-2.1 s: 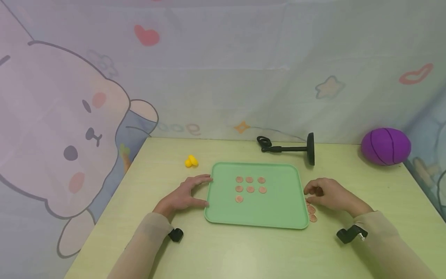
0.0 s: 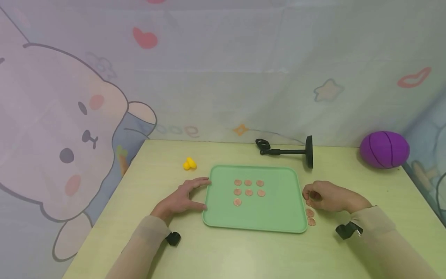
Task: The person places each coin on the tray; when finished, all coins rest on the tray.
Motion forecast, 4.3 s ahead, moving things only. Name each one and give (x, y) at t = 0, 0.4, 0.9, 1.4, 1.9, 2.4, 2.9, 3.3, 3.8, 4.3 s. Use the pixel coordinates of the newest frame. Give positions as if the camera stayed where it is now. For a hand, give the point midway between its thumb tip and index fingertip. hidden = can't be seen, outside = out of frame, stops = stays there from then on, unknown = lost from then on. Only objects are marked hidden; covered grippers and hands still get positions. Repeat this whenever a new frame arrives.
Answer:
copper coin: (308, 202) (309, 202) (311, 199) (312, 199) (314, 200) (313, 197) (296, 191) (276, 194) (258, 199) (251, 202)
right hand: (301, 198) (302, 199) (303, 197) (302, 196) (304, 198) (304, 195) (289, 190) (268, 192) (252, 197) (246, 200)

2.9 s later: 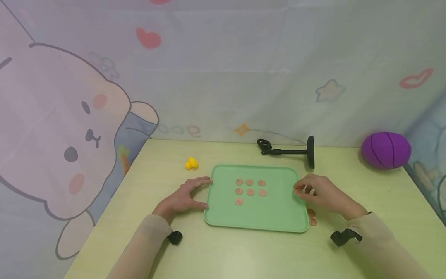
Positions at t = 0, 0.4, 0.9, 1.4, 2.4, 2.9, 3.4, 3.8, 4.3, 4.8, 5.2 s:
copper coin: (298, 191) (277, 194) (259, 199) (253, 202) stops
right hand: (290, 190) (270, 192) (254, 197) (248, 200) (246, 200) (260, 193) (286, 190) (300, 193) (302, 205) (304, 209) (305, 209)

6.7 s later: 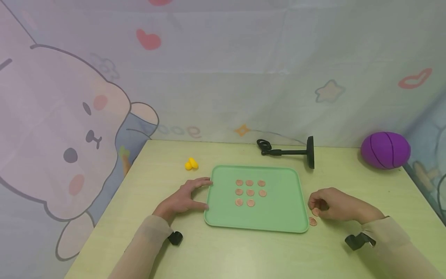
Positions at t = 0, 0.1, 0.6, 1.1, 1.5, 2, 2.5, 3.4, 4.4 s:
copper coin: (316, 212) (316, 212) (317, 211) (317, 210) (318, 211) (319, 210) (319, 208) (304, 198) (272, 205)
right hand: (306, 207) (307, 207) (308, 207) (307, 208) (308, 208) (309, 208) (308, 205) (295, 196) (266, 202)

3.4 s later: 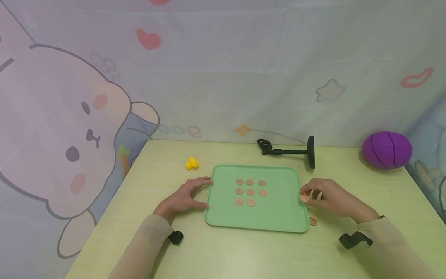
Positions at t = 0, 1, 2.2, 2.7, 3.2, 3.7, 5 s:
copper coin: (305, 198) (273, 204) (264, 203) stops
right hand: (296, 196) (267, 201) (260, 200) (260, 199) (276, 194) (295, 196) (304, 212)

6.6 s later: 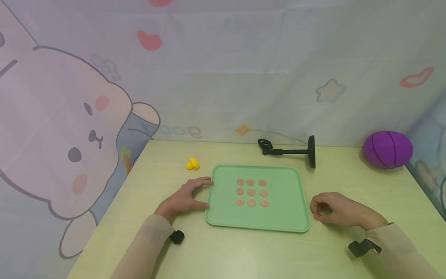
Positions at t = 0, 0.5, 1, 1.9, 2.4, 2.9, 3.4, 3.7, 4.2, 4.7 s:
copper coin: (317, 215) (318, 213) (319, 209) (318, 202) (297, 197) (270, 202) (249, 208) (243, 210) (241, 212) (240, 212)
right hand: (308, 211) (307, 208) (307, 204) (307, 200) (289, 195) (263, 199) (245, 205) (242, 208) (237, 209) (236, 210)

